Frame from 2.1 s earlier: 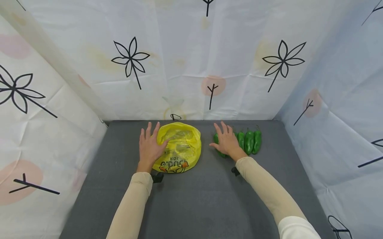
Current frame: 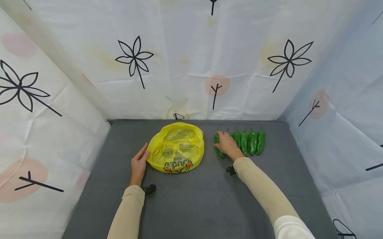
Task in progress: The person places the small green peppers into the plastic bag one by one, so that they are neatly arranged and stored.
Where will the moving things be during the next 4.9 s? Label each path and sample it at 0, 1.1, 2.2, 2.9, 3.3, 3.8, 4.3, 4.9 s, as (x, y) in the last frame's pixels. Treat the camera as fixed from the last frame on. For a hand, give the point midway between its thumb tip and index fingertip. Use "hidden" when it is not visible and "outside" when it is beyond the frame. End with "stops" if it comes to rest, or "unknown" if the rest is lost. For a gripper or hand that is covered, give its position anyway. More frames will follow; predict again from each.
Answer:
small green pepper: (219, 146) (215, 139) (195, 134) (186, 138) (182, 142) (177, 144) (173, 148) (171, 149)
right hand: (215, 139) (211, 130) (192, 125) (182, 130) (178, 133) (174, 135) (169, 139) (168, 141)

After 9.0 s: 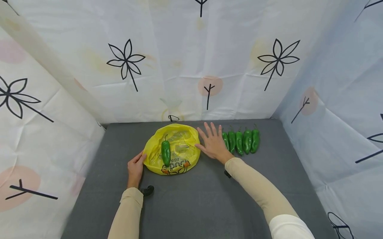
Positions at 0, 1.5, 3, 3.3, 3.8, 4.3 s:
small green pepper: (225, 142) hidden (222, 145) (220, 143) (217, 140) (212, 137)
small green pepper: (232, 143) hidden hidden (228, 149) (225, 149) (222, 145)

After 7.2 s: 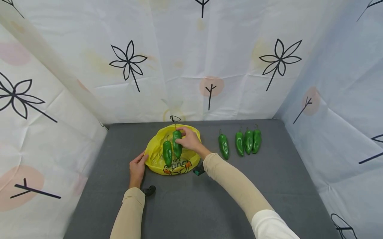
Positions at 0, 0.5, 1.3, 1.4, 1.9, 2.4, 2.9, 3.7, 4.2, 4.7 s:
right hand: (174, 135) (173, 138) (173, 142) (173, 143) (174, 144) (173, 146) (172, 142) (183, 139) unknown

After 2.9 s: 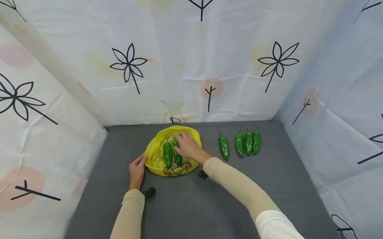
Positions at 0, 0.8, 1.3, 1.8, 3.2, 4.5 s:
right hand: (172, 143) (183, 141) unknown

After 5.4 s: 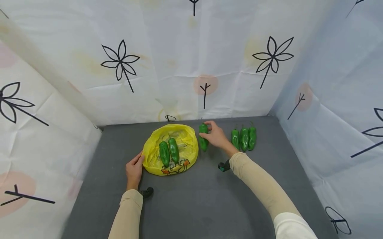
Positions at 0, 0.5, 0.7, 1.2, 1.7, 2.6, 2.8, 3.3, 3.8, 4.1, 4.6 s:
small green pepper: (203, 137) (199, 136) (196, 136) (186, 136) (181, 139) (181, 145) (181, 146) (179, 147) stops
right hand: (201, 128) (197, 126) (193, 126) (183, 128) (179, 131) (178, 137) (178, 138) (176, 139) stops

